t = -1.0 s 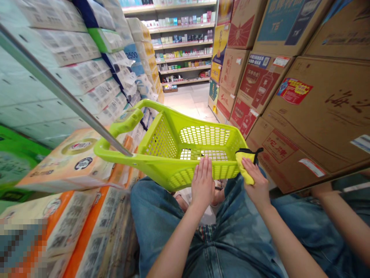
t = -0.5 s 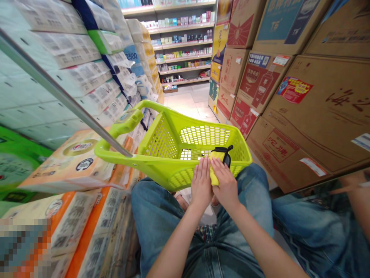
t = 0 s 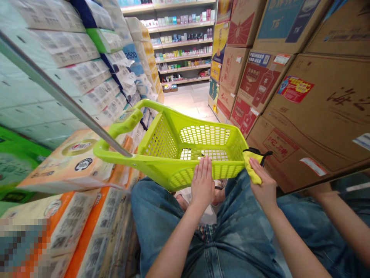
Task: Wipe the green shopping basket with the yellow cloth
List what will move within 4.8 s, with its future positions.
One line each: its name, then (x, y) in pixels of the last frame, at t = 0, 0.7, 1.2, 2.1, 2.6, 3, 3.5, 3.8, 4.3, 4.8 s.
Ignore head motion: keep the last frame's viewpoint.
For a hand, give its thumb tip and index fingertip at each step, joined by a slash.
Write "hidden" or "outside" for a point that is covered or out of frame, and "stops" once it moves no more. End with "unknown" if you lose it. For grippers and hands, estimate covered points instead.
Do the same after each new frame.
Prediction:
yellow cloth with black trim: (253, 164) (236, 164) (233, 162) (225, 162) (251, 162) (227, 162) (247, 163) (253, 162) (221, 163) (251, 163)
right hand: (252, 178)/(248, 160) (240, 183)/(230, 163) (229, 179)/(223, 158) (223, 177)/(217, 157) (249, 176)/(245, 160) (224, 177)/(218, 157) (246, 177)/(240, 160) (249, 174)/(247, 158) (219, 180)/(210, 161) (252, 180)/(246, 161)

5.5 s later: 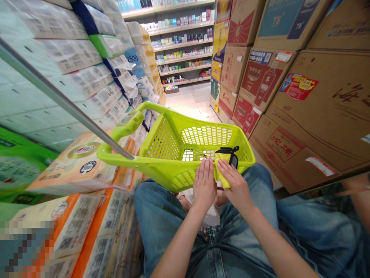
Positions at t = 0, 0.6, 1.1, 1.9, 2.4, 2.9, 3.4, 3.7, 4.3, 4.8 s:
green shopping basket cart: (187, 149) (187, 149) (186, 149) (187, 149) (187, 139) (191, 126) (191, 132) (193, 136) (187, 143) (184, 144)
yellow cloth with black trim: (225, 164) (259, 170) (229, 162) (251, 160) (243, 155) (205, 153) (211, 152) (217, 158) (215, 165) (212, 170)
left hand: (212, 179)/(212, 160) (212, 180)/(211, 160) (212, 179)/(211, 160) (211, 180)/(211, 160) (207, 166)/(206, 148) (197, 149)/(200, 142) (176, 164)/(178, 154) (178, 173)/(182, 160) (178, 184)/(178, 169) (176, 189)/(173, 173)
right hand: (229, 184)/(216, 163) (257, 173)/(259, 161) (227, 179)/(220, 159) (251, 169)/(246, 161) (242, 161)/(239, 155) (206, 164)/(201, 151) (215, 163)/(204, 150) (222, 170)/(210, 157) (216, 177)/(208, 165) (214, 180)/(206, 170)

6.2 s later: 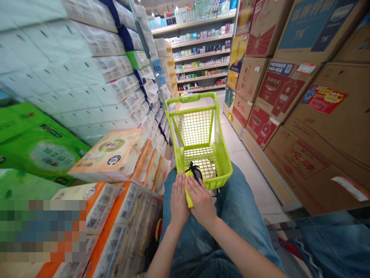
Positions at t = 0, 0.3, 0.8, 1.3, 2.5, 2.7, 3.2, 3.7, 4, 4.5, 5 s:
yellow cloth with black trim: (192, 182) (223, 177) (192, 182) (223, 178) (193, 182) (214, 182) (196, 182) (226, 178) (214, 180) (211, 182) (201, 181)
right hand: (195, 197)/(185, 181) (230, 195)/(216, 176) (197, 198)/(184, 180) (229, 194)/(218, 175) (197, 198)/(183, 181) (224, 199)/(207, 180) (201, 199)/(189, 181) (232, 196)/(218, 177) (215, 196)/(206, 176) (220, 197)/(203, 181) (205, 197)/(192, 179)

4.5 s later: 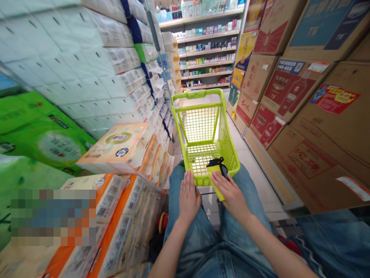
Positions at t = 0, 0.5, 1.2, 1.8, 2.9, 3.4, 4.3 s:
yellow cloth with black trim: (218, 177) (209, 176) (238, 173) (220, 179) (241, 172) (200, 176) (216, 177)
right hand: (227, 192)/(211, 176) (212, 191)/(200, 174) (243, 190)/(232, 170) (226, 195)/(212, 178) (244, 190)/(232, 171) (201, 190)/(189, 175) (222, 190)/(210, 173)

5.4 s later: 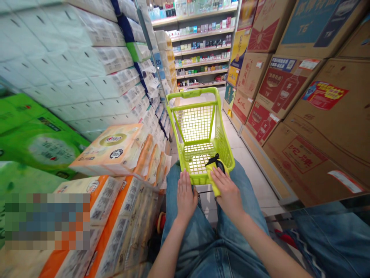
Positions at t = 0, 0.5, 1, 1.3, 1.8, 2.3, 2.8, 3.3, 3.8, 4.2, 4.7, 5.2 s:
yellow cloth with black trim: (216, 173) (197, 177) (231, 171) (210, 176) (207, 176) (225, 172) (200, 177) (229, 170) (197, 175) (218, 174) (224, 171) (201, 176)
right hand: (221, 188)/(208, 171) (203, 190)/(190, 176) (240, 186)/(227, 168) (215, 192)/(202, 175) (216, 193)/(200, 177) (228, 189)/(216, 171) (206, 194)/(191, 179) (235, 186)/(223, 168) (200, 192)/(187, 176) (228, 192)/(210, 175) (226, 189)/(214, 170) (209, 193)/(193, 178)

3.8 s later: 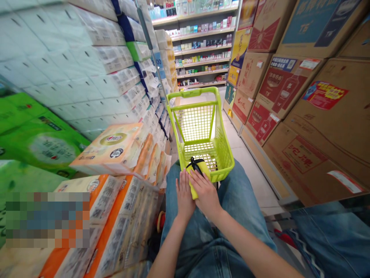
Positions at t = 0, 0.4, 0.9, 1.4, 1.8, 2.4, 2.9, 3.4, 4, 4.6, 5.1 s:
yellow cloth with black trim: (197, 175) (218, 173) (224, 170) (201, 175) (231, 168) (198, 176) (231, 167) (198, 175) (224, 169) (217, 172) (227, 170)
right hand: (199, 191)/(187, 176) (227, 191)/(210, 174) (225, 189)/(213, 170) (208, 193)/(193, 177) (239, 185)/(225, 167) (203, 193)/(189, 178) (237, 185)/(224, 167) (202, 193)/(187, 178) (223, 186)/(212, 169) (223, 189)/(208, 172) (225, 186)/(215, 169)

